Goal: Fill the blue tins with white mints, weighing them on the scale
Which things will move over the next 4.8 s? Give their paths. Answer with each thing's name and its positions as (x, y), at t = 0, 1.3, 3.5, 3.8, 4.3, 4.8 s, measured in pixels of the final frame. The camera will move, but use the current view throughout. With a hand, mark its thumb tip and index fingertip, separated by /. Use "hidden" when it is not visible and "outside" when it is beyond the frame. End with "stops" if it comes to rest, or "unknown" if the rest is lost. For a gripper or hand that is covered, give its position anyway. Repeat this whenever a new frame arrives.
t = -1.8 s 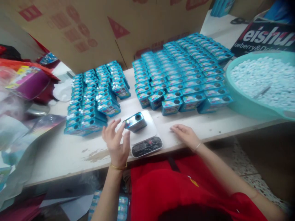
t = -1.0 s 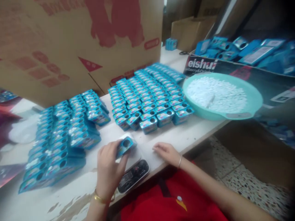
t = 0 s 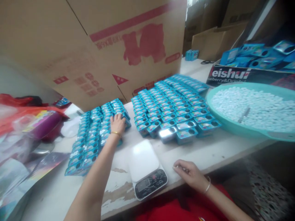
blue mint tin: (124, 123) (137, 156) stops
handful of white mints: hidden hidden (197, 124) (138, 150) (168, 159) (178, 168)
left hand: (126, 124)/(126, 123) (120, 186)/(118, 181) (121, 183)/(119, 180) stops
right hand: (175, 169)/(176, 173) (142, 155)/(147, 157) (190, 121)/(191, 119) (136, 154)/(135, 153) (165, 152)/(166, 154) (175, 166)/(176, 164)

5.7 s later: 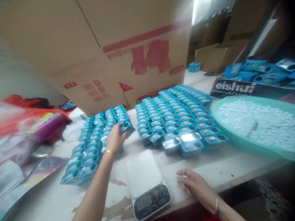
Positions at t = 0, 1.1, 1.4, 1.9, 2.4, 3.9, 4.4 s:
blue mint tin: (126, 128) (133, 133) stops
blue mint tin: hidden (122, 135) (143, 165) (139, 166) stops
left hand: (129, 130)/(124, 125) (124, 138)/(120, 139) (144, 170)/(142, 167) (120, 185)/(118, 182) (122, 192)/(122, 189) (134, 182)/(134, 171) (140, 175)/(134, 163)
right hand: (178, 175)/(178, 175) (180, 176)/(179, 175) (180, 182)/(179, 177) (179, 183)/(179, 179) (152, 167)/(154, 169) (178, 172)/(180, 173) (163, 170)/(160, 176)

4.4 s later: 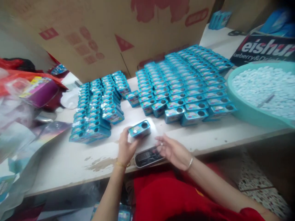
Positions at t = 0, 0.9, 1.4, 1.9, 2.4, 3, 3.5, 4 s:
blue mint tin: (140, 130) (139, 132) (139, 132) (139, 131) (131, 101) (131, 95) stops
blue mint tin: (124, 91) (124, 91) (124, 91) (124, 91) (124, 91) (121, 88) (134, 117) (139, 128)
left hand: (139, 137)/(134, 127) (127, 138)/(120, 127) (127, 138)/(121, 128) (139, 140)/(131, 125) (131, 105)/(126, 100) (124, 90)/(124, 89) (133, 118)/(131, 114) (127, 128)/(125, 123)
right hand: (162, 133)/(159, 139) (180, 135)/(180, 136) (180, 136)/(179, 137) (179, 136)/(179, 138) (178, 135)/(177, 138) (177, 134)/(176, 139) (177, 136)/(177, 140) (178, 139)/(177, 139)

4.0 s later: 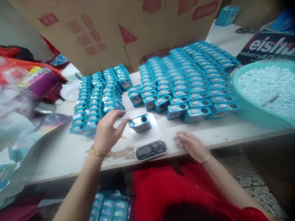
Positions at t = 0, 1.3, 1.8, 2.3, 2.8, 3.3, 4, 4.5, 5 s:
handful of white mints: hidden hidden hidden hidden (148, 108) (161, 119) (175, 131) (179, 139) hidden
left hand: (130, 121)/(127, 116) (144, 129)/(143, 118) (121, 142)/(120, 135) (123, 146)/(123, 142) (122, 147)/(123, 144) (122, 147)/(123, 144) (123, 147)/(123, 144) (125, 134)/(122, 128) (144, 122)/(141, 116)
right hand: (179, 135)/(178, 135) (197, 94)/(195, 96) (242, 94)/(242, 94) (247, 97)/(252, 95) (148, 110)/(149, 111) (141, 118)/(140, 118) (173, 127)/(172, 127) (178, 135)/(178, 133) (179, 133)/(177, 133)

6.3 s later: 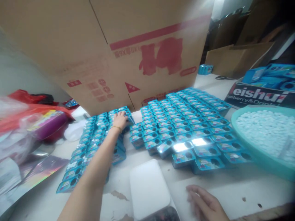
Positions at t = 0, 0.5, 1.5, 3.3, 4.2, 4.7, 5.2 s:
blue mint tin: (128, 120) (147, 179) (147, 182) (147, 182) (122, 117) (137, 123) (137, 123)
blue mint tin: hidden (129, 123) (129, 123) (129, 123) (127, 119) (126, 117) (122, 115)
left hand: (128, 122)/(128, 121) (145, 181)/(143, 173) (124, 215)/(123, 208) (122, 214)/(121, 207) (125, 123)/(120, 115) (130, 118)/(130, 117) (124, 116)/(123, 116)
right hand: (191, 191)/(186, 192) (193, 196)/(191, 194) (168, 188)/(168, 189) (217, 145)/(214, 143) (181, 198)/(185, 210) unknown

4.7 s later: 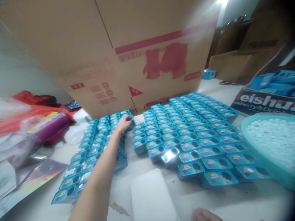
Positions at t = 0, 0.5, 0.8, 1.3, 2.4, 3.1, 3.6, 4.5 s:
blue mint tin: (129, 121) (124, 119) (143, 170) (148, 198) (148, 198) (151, 205) (148, 193) (148, 193)
left hand: (133, 122)/(133, 121) (127, 121)/(126, 120) (142, 175)/(141, 165) (134, 206)/(131, 194) outside/(122, 214) (142, 218)/(144, 207) (133, 215)/(127, 191) (123, 215)/(120, 204)

